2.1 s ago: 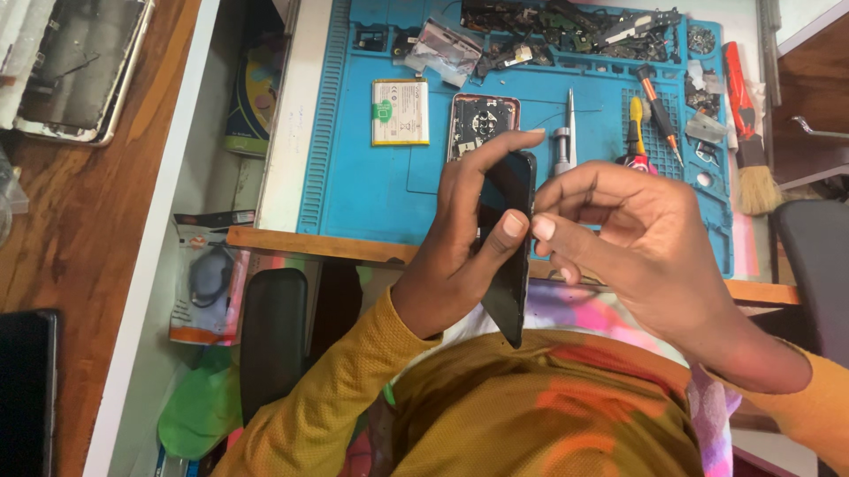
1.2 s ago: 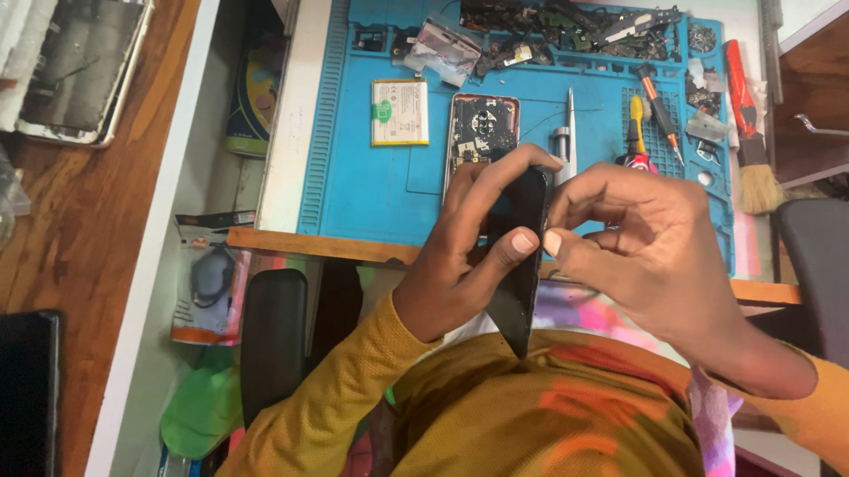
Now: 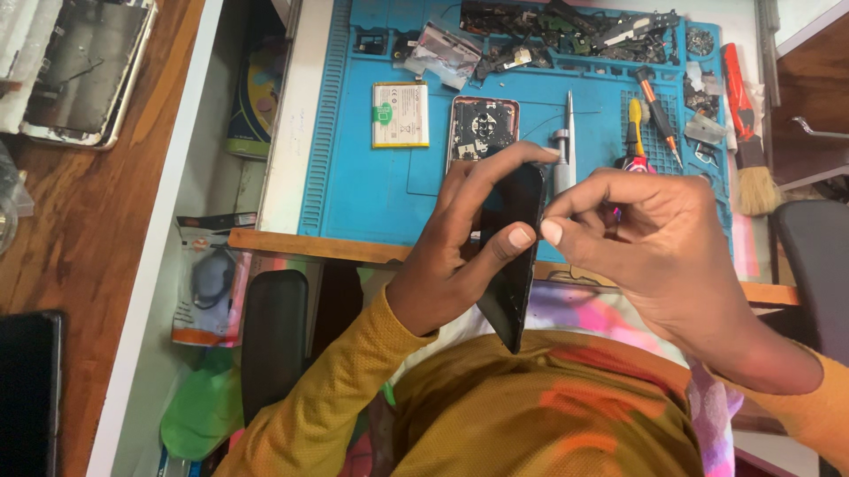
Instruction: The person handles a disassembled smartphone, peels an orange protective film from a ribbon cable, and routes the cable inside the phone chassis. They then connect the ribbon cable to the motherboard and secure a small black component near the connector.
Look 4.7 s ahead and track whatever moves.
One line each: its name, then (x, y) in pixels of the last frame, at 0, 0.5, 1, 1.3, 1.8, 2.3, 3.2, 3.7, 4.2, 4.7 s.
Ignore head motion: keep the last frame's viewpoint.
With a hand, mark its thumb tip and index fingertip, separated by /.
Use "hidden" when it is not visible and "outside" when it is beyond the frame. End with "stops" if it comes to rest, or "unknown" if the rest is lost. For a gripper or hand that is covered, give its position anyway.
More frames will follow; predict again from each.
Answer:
phone display chassis with orange ribbon cables: (512, 254) (510, 254) (505, 253) (505, 251) (504, 252) (503, 252) (498, 238) stops
left hand: (536, 234)/(538, 169) (527, 221)/(532, 155) (518, 215)/(522, 151) (519, 215)/(520, 152) (521, 215)/(530, 154) (521, 220)/(530, 155) (505, 198)/(502, 130) (512, 205)/(506, 143) stops
right hand: (552, 233)/(549, 229) (549, 229)/(545, 222) (542, 241)/(534, 234) (539, 237)/(539, 237) (537, 242)/(532, 236) (538, 241)/(536, 239) (535, 245)/(521, 242) stops

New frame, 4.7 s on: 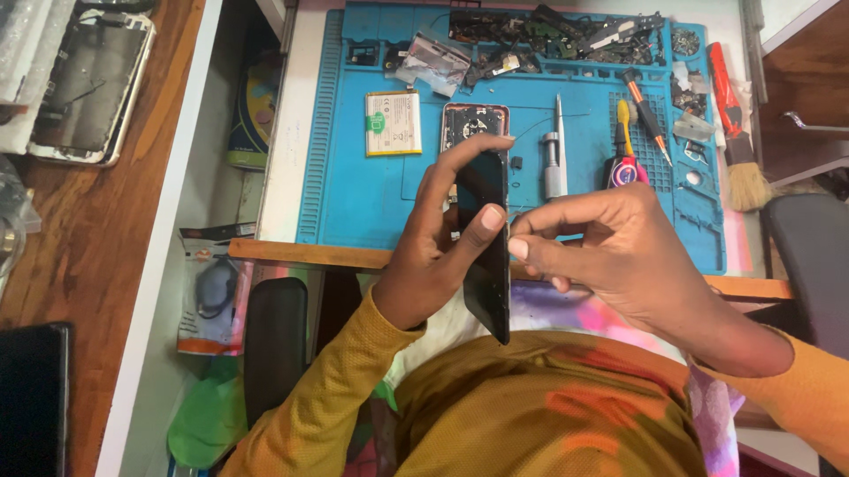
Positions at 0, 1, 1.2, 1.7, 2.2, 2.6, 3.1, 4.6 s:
phone display chassis with orange ribbon cables: (486, 244) (483, 239) (488, 258) (474, 263) (488, 297) (502, 298) (504, 301) (405, 223)
phone motherboard: (454, 193) (454, 193) (454, 193) (454, 193) (454, 193) (454, 193) (454, 193) (515, 149)
left hand: (500, 210)/(497, 149) (493, 203)/(488, 138) (452, 194)/(494, 154) (420, 182)/(516, 193) (524, 357)/(559, 261) (533, 352)/(567, 265) (537, 337)/(554, 223) (407, 181)/(392, 122)
right hand: (521, 249)/(513, 246) (513, 236)/(499, 241) (517, 256)/(509, 258) (515, 263)/(527, 191) (495, 304)/(512, 157) (495, 295)/(486, 211) (499, 292)/(490, 208) (536, 176)/(552, 161)

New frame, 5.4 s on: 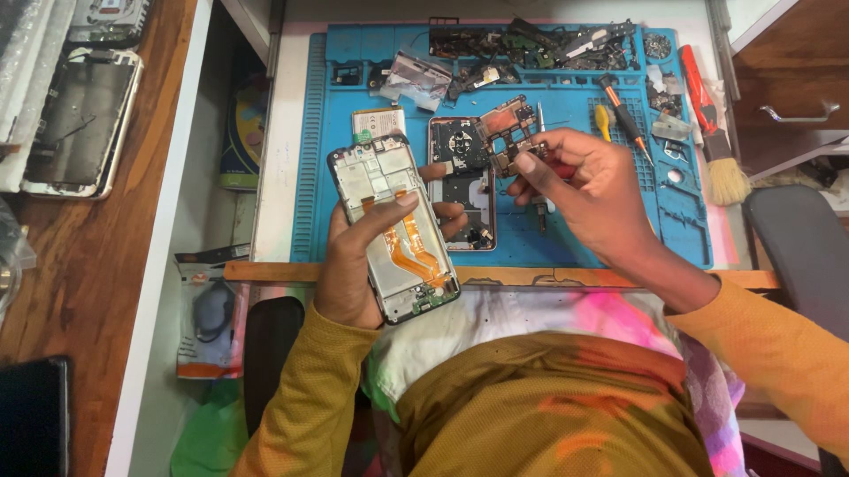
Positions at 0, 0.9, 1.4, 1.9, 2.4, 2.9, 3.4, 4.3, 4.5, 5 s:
phone display chassis with orange ribbon cables: (393, 229) (392, 235) (394, 236) (400, 242) (399, 243) (402, 241) (378, 229) (369, 236) stops
phone motherboard: (512, 133) (483, 226) (469, 236) stops
small dark phone component: hidden hidden hidden hidden hidden (482, 203) (453, 278) (433, 284) (430, 284) (437, 285)
left hand: (408, 199)/(413, 155) (409, 199)/(420, 155) (401, 190)/(426, 171) (410, 194)/(432, 180) (414, 197)/(429, 175) (411, 195)/(430, 179) (351, 186)/(376, 139) (375, 210)/(353, 146) (362, 210)/(350, 147) (363, 226)/(341, 145)
right hand: (523, 162)/(515, 159) (516, 215)/(504, 196) (498, 201)/(486, 193) (497, 184)/(493, 178) (501, 206)/(489, 195) (497, 209)/(486, 197) (462, 287)/(465, 272) (450, 300)/(447, 275) (456, 284)/(461, 242) (456, 292)/(444, 224)

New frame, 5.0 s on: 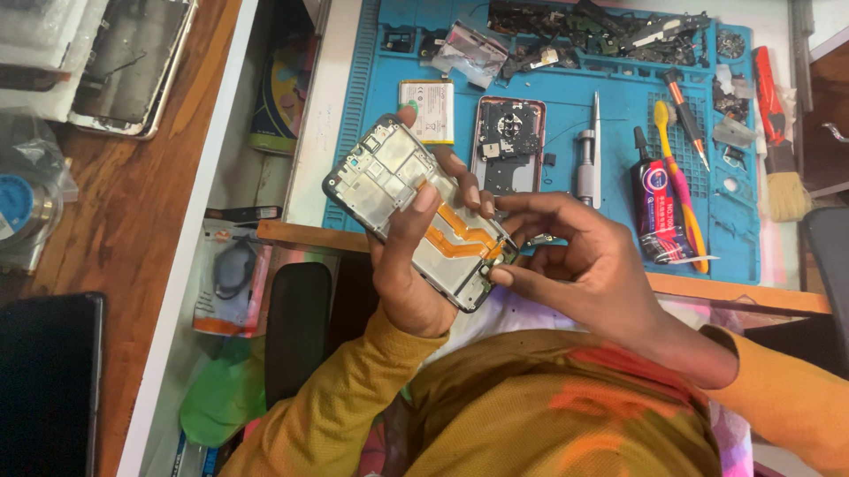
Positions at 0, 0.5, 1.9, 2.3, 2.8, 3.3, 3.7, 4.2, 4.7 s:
phone display chassis with orange ribbon cables: (419, 212) (420, 213) (436, 211) (463, 165) (460, 167) (458, 168) (460, 168) (459, 163) (448, 159)
left hand: (424, 199)/(403, 111) (424, 199)/(402, 114) (468, 211)/(432, 122) (518, 227)/(500, 142) (523, 230)/(491, 129) (522, 230)/(473, 116) (530, 229)/(500, 152) (523, 234)/(500, 148) (506, 228)/(469, 136)
right hand: (500, 279)/(495, 208) (501, 278)/(491, 212) (507, 270)/(495, 237) (539, 235)/(518, 183) (556, 217)/(523, 189) (552, 217)/(522, 189) (545, 224)/(519, 186) (546, 227)/(524, 190) (574, 206)/(522, 188)

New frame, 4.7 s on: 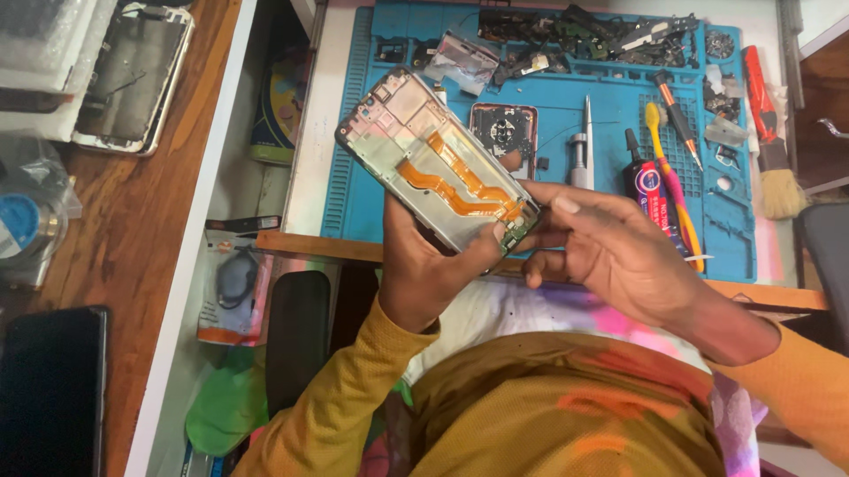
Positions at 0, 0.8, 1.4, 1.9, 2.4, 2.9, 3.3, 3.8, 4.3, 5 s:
phone display chassis with orange ribbon cables: (438, 167) (438, 166) (443, 164) (451, 169) (446, 173) (454, 175) (452, 166) (414, 159) (441, 169) (444, 185)
left hand: (496, 233)/(457, 144) (504, 240)/(462, 156) (507, 241)/(470, 151) (507, 235)/(472, 152) (497, 235)/(473, 152) (498, 232)/(476, 156) (503, 240)/(453, 137) (470, 216)/(393, 110) (480, 223)/(424, 120) (484, 226)/(379, 111)
right hand: (563, 210)/(514, 193) (544, 221)/(505, 198) (545, 221)/(512, 197) (542, 225)/(505, 209) (538, 230)/(499, 218) (537, 228)/(504, 228) (530, 235)/(499, 231) (558, 173)/(567, 160) (543, 189)/(554, 180) (555, 196)/(562, 189)

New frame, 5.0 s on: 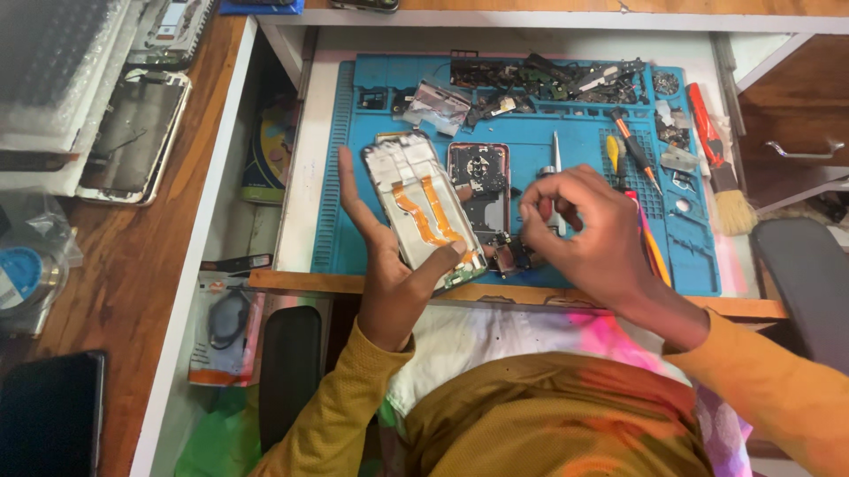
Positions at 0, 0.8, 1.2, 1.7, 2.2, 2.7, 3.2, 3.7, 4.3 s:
phone display chassis with orange ribbon cables: (423, 212) (448, 223) (443, 220) (442, 214) (442, 210) (441, 209) (441, 211) (437, 209) (434, 207)
tiny black connector piece: (523, 216) (501, 239) (502, 238) (495, 245) (496, 242) (499, 242) (497, 246) (493, 249) (491, 249)
left hand: (461, 247)/(362, 150) (493, 249)/(493, 249) (490, 245)/(491, 247) (473, 268)/(467, 209) (483, 264)/(477, 195) (486, 264)/(478, 196) (483, 264)/(477, 197) (482, 265)/(479, 200) (481, 269)/(470, 205)
right hand: (527, 217)/(533, 210) (513, 247)/(505, 238) (517, 244)/(510, 241) (512, 256)/(503, 240) (510, 253)/(501, 238) (510, 254)/(506, 235) (508, 255)/(504, 238) stops

